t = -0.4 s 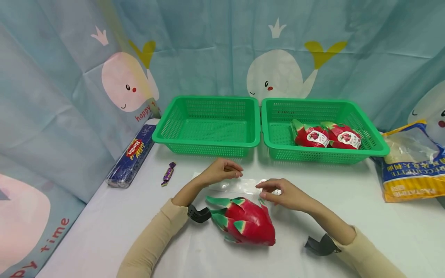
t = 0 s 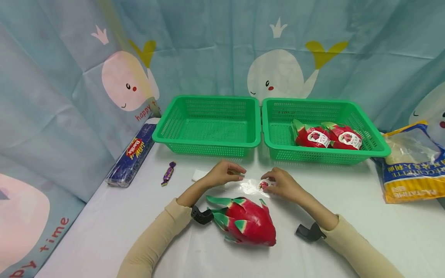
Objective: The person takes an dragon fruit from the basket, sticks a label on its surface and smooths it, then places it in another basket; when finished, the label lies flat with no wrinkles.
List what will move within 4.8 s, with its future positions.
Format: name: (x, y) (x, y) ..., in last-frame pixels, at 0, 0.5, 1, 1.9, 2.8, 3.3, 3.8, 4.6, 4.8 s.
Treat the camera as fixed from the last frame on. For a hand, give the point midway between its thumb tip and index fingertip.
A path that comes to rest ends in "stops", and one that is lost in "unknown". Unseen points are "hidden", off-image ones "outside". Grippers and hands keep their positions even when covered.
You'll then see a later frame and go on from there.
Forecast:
white and red sticker label: (266, 185) (264, 183) (268, 179) (251, 198) (258, 214) (254, 215) (252, 213) (257, 216) (254, 212)
glossy label backing strip: (236, 185) (235, 181) (227, 184) stops
left hand: (240, 177) (237, 174) (236, 170) (236, 198) (249, 207) (246, 213) (248, 212) (250, 216) (250, 216)
right hand: (260, 186) (257, 176) (263, 169) (261, 199) (265, 210) (265, 222) (255, 212) (263, 212) (253, 206)

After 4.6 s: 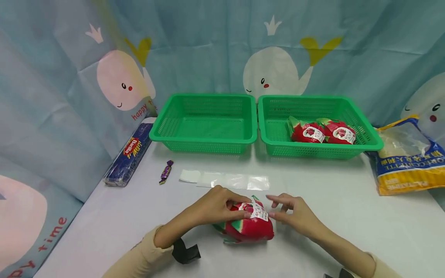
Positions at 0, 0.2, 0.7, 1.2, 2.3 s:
red dragon fruit: (249, 223) (249, 223) (249, 223) (249, 223) (277, 145)
white and red sticker label: (254, 211) (251, 207) (254, 209) (252, 209) (290, 143)
left hand: (248, 211) (248, 211) (246, 212) (246, 212) (187, 144)
right hand: (261, 207) (250, 202) (253, 203) (255, 206) (273, 143)

